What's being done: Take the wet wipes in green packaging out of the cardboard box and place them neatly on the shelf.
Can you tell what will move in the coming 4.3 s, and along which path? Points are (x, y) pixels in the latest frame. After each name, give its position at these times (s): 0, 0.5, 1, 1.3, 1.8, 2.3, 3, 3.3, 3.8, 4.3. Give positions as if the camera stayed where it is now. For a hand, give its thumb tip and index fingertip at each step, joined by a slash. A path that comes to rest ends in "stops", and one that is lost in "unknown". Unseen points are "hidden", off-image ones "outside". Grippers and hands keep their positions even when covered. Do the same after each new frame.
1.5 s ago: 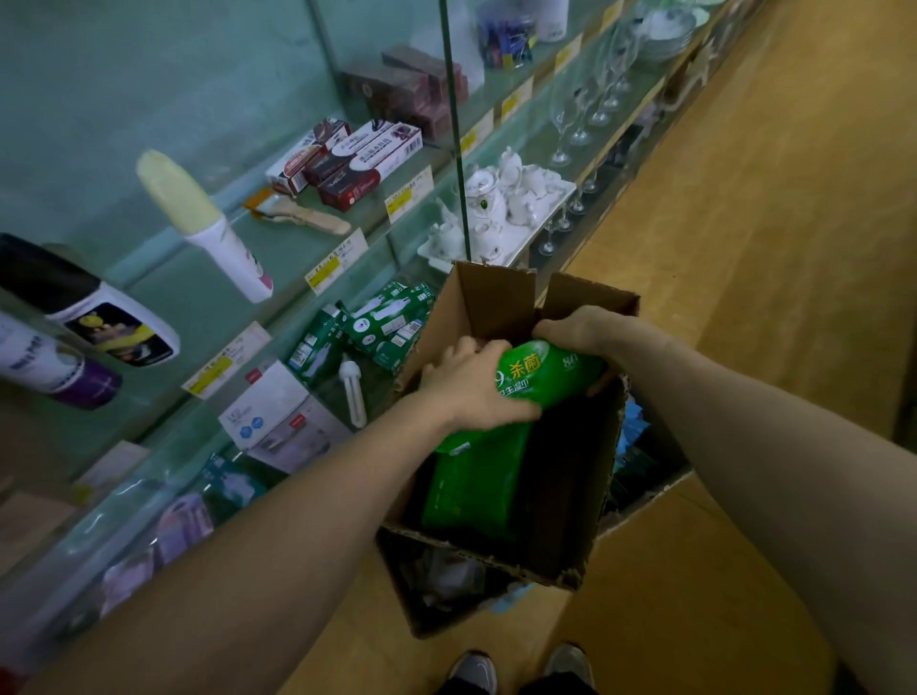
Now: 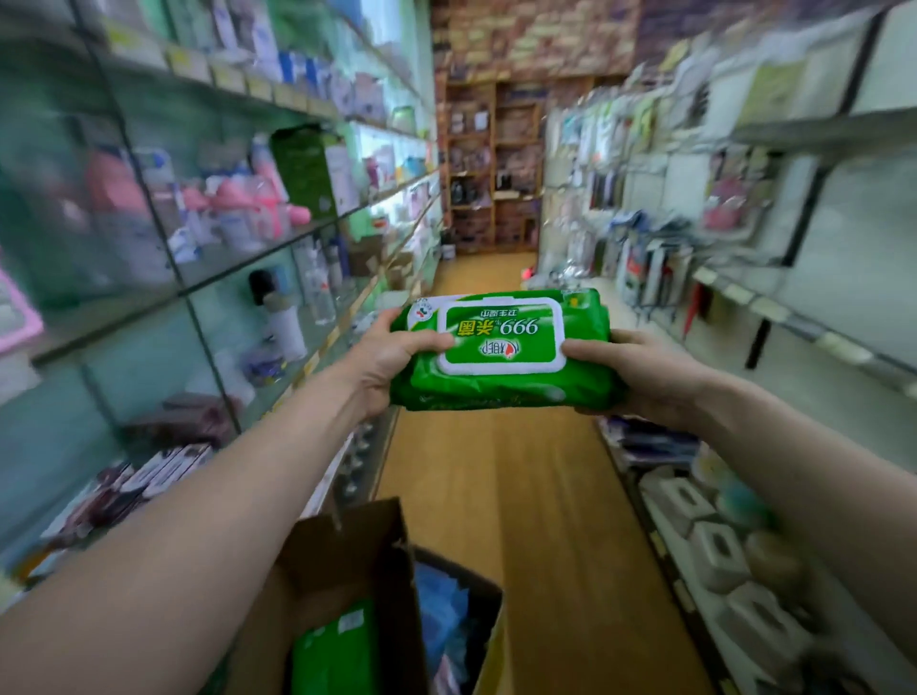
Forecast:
green wet wipes pack: (503, 350) outside outside outside outside outside outside outside outside outside
left hand: (462, 349)/(425, 312) (864, 123)/(796, 84) outside outside outside outside outside outside outside outside
right hand: (559, 351)/(558, 348) outside outside outside outside outside outside outside outside outside

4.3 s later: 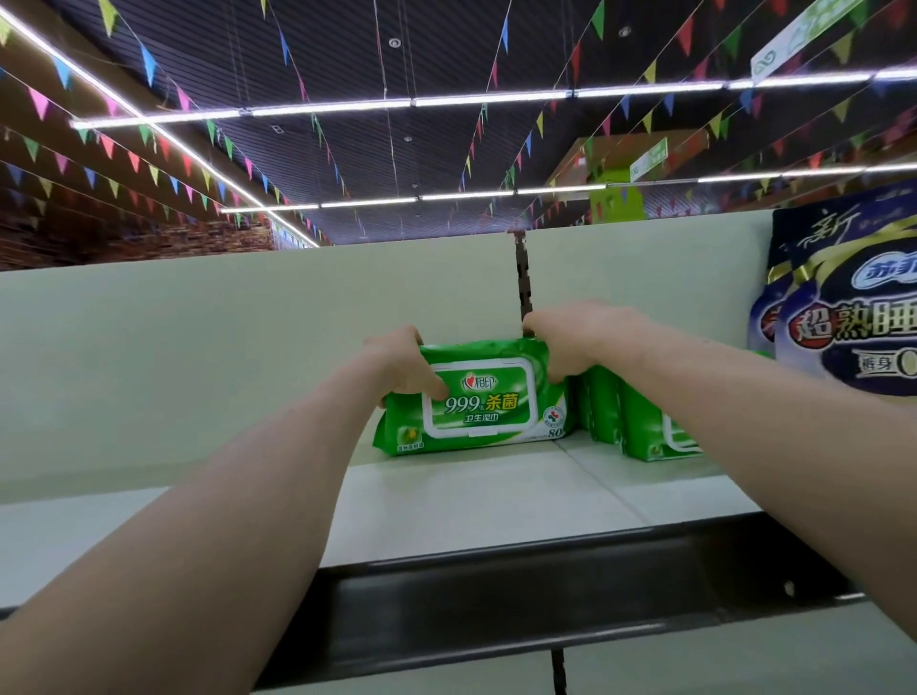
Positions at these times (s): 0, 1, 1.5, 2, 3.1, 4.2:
green wet wipes pack: (477, 397) (477, 396) (466, 406) (488, 487) stops
left hand: (446, 402)/(421, 359) (434, 427)/(430, 340) (427, 395)/(428, 341) (320, 436)/(308, 397) unknown
right hand: (550, 374)/(536, 337) (508, 381)/(478, 333) (494, 389)/(466, 348) (369, 439)/(338, 411) unknown

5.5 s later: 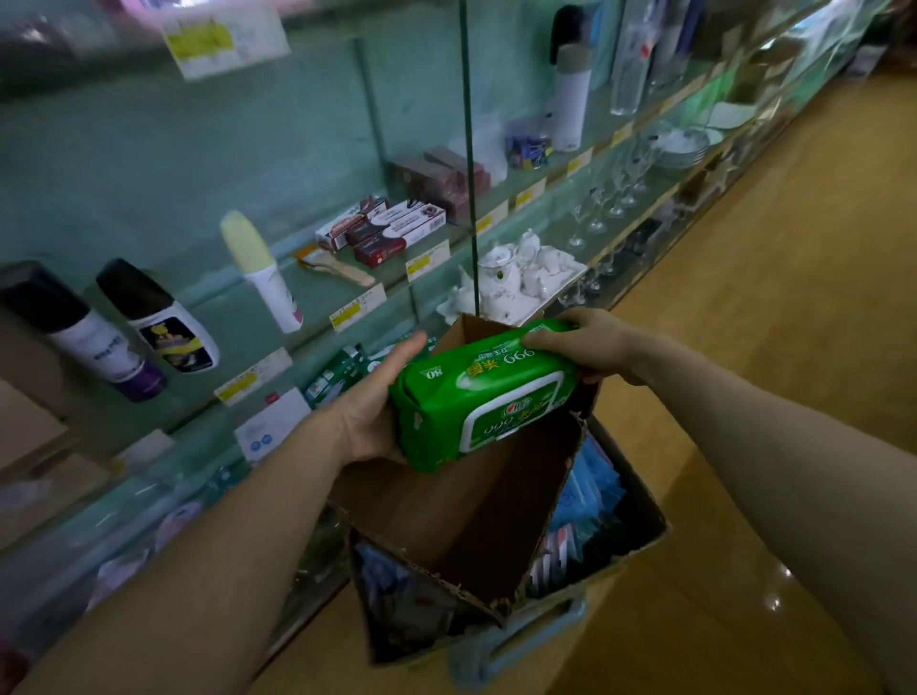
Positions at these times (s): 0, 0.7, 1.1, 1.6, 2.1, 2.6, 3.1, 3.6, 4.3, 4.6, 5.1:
green wet wipes pack: (484, 394) (757, 224) hidden hidden hidden hidden hidden hidden hidden hidden hidden
left hand: (421, 338)/(456, 376) (704, 179)/(655, 178) unknown
right hand: (521, 334)/(544, 329) (838, 95)/(849, 192) unknown

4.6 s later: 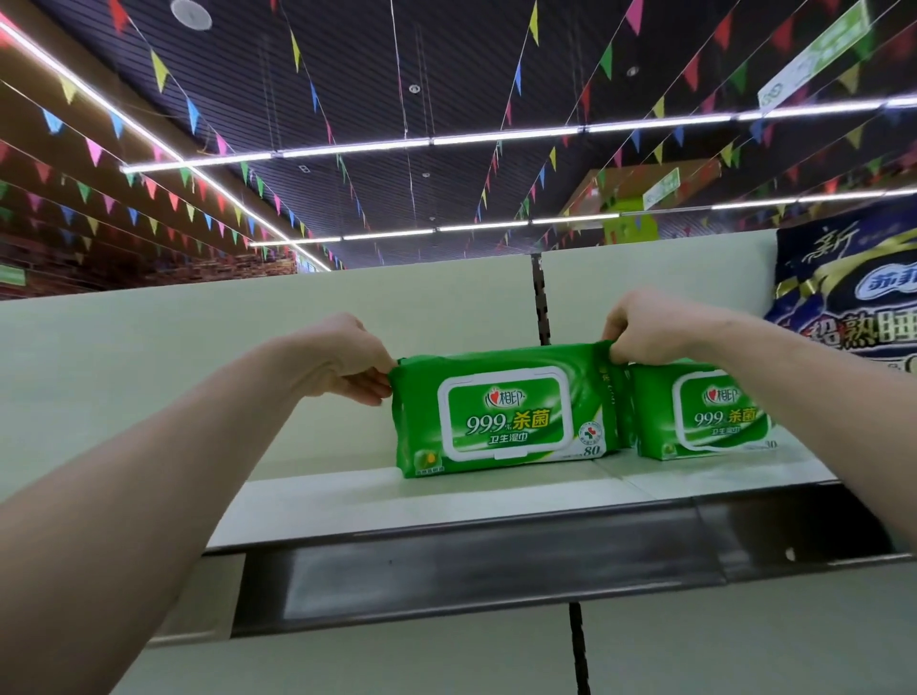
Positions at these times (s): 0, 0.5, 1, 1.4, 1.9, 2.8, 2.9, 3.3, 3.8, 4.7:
green wet wipes pack: (504, 410) (510, 412) (502, 412) (498, 413) (516, 427) (354, 659) (354, 659) (354, 659) hidden hidden
left hand: (387, 373)/(385, 379) (501, 430)/(481, 366) (493, 419)/(480, 384) (491, 415)/(480, 386) (491, 415)/(477, 378) (249, 451)/(249, 373) (154, 475)/(164, 389) outside unknown
right hand: (613, 355)/(602, 351) (537, 425)/(504, 359) (491, 383)/(508, 376) (494, 381)/(501, 375) (512, 421)/(501, 378) (238, 472)/(239, 412) (119, 504)/(133, 439) outside unknown

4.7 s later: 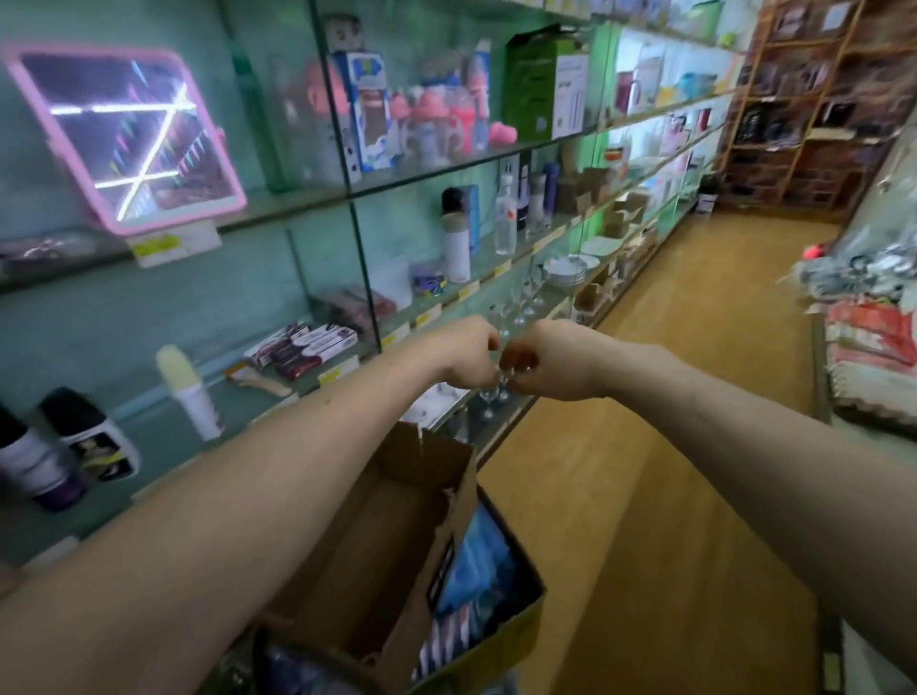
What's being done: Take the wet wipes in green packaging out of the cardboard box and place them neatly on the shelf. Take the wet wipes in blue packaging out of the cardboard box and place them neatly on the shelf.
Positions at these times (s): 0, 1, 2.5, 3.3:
small open brown cardboard box: (375, 552) (375, 552) (516, 364) (513, 452)
left hand: (494, 376)/(500, 357) (374, 532)/(380, 501) (463, 417)/(454, 399) (485, 465)/(479, 462)
right hand: (506, 377)/(496, 361) (415, 588)/(405, 586) (535, 400)/(531, 403) (514, 482)/(515, 486)

